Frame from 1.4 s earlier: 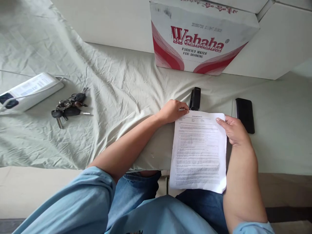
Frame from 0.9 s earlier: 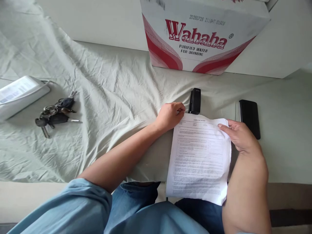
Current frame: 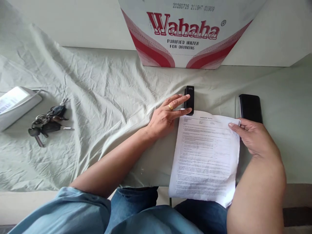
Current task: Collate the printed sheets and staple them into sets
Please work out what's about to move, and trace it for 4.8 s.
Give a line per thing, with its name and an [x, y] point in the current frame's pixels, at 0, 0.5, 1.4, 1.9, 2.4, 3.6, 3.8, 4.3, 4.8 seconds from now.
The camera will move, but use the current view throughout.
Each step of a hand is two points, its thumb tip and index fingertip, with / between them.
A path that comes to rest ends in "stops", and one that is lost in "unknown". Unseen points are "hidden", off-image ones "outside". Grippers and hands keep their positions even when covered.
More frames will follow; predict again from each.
stack of printed white sheets: [206, 157] [206, 161] [200, 140] [202, 139] [196, 139] [197, 142] [196, 142] stops
black stapler: [190, 100] [189, 99] [190, 89] stops
left hand: [170, 111]/[191, 110] [176, 112]/[188, 101] [175, 96]/[178, 105] [175, 95]/[182, 105] [172, 95]/[180, 105] [176, 95]/[183, 107] [176, 95]/[185, 107] [177, 95]/[186, 108] [176, 95]/[184, 111]
right hand: [225, 122]/[229, 124] [227, 137]/[229, 135] [232, 108]/[236, 110] [234, 108]/[238, 107] [228, 107]/[230, 107] [234, 106]/[243, 109] [236, 105]/[245, 107] [233, 107]/[243, 107] [233, 106]/[242, 108]

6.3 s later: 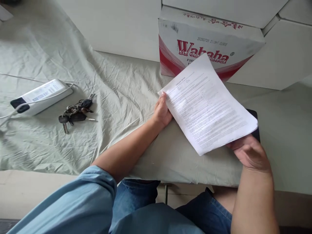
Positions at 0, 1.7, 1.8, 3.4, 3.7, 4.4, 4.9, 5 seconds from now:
stack of printed white sheets: [207, 106] [199, 168] [198, 165] [209, 157] [213, 159] [210, 147] stops
black stapler: [200, 102] [200, 102] [200, 102] [200, 108] [200, 108] [207, 101] stops
right hand: [235, 142]/[226, 125] [206, 138]/[202, 133] [205, 130]/[203, 133] [224, 131]/[223, 133] [226, 135]/[227, 135] [233, 126]/[231, 121] [235, 125]/[237, 122] [234, 126]/[235, 122]

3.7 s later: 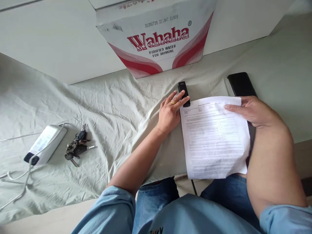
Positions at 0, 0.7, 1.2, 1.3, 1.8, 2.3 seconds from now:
stack of printed white sheets: [215, 138] [208, 128] [207, 127] [205, 128] [208, 126] [205, 126]
black stapler: [184, 94] [182, 86] stops
left hand: [174, 108]/[188, 97] [182, 104]/[177, 106] [164, 92]/[170, 105] [166, 93]/[172, 104] [172, 96]/[173, 108] [179, 101]/[177, 104]
right hand: [219, 110]/[223, 109] [221, 99]/[221, 93] [224, 97]/[227, 91] [222, 98]/[226, 93] [225, 91]/[234, 93] [222, 93]/[230, 92]

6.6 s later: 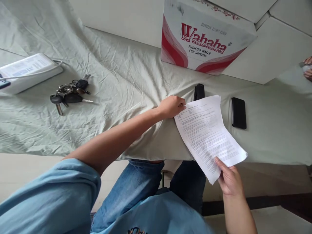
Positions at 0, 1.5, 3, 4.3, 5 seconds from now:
stack of printed white sheets: [208, 135] [216, 140] [213, 136] [198, 124] [197, 126]
black stapler: [199, 92] [198, 96] [184, 79] stops
left hand: [183, 107]/[182, 110] [183, 106]/[199, 101] unknown
right hand: [214, 155]/[215, 150] [216, 156]/[221, 153] [204, 156]/[212, 150] [217, 105]/[219, 106] [220, 104]/[222, 111]

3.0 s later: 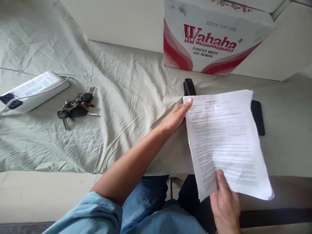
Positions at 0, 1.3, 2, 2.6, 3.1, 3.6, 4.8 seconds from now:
stack of printed white sheets: [226, 144] [208, 132] [207, 134] [208, 133] [207, 130] stops
right hand: [216, 169]/[225, 159] [229, 109]/[230, 110] [233, 108]/[234, 115] [237, 107]/[238, 111] [235, 106]/[237, 112] [238, 109]/[236, 105] [234, 108]/[236, 109]

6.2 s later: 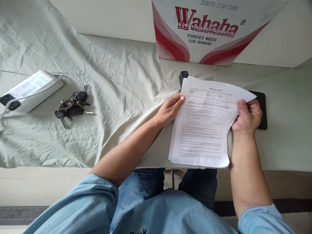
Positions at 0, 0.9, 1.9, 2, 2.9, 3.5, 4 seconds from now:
right hand: [238, 100]/[242, 104] [243, 100]/[245, 104] [243, 100]/[244, 107] [243, 99]/[244, 107] [238, 100]/[240, 101] [234, 100]/[236, 106] [236, 99]/[238, 108]

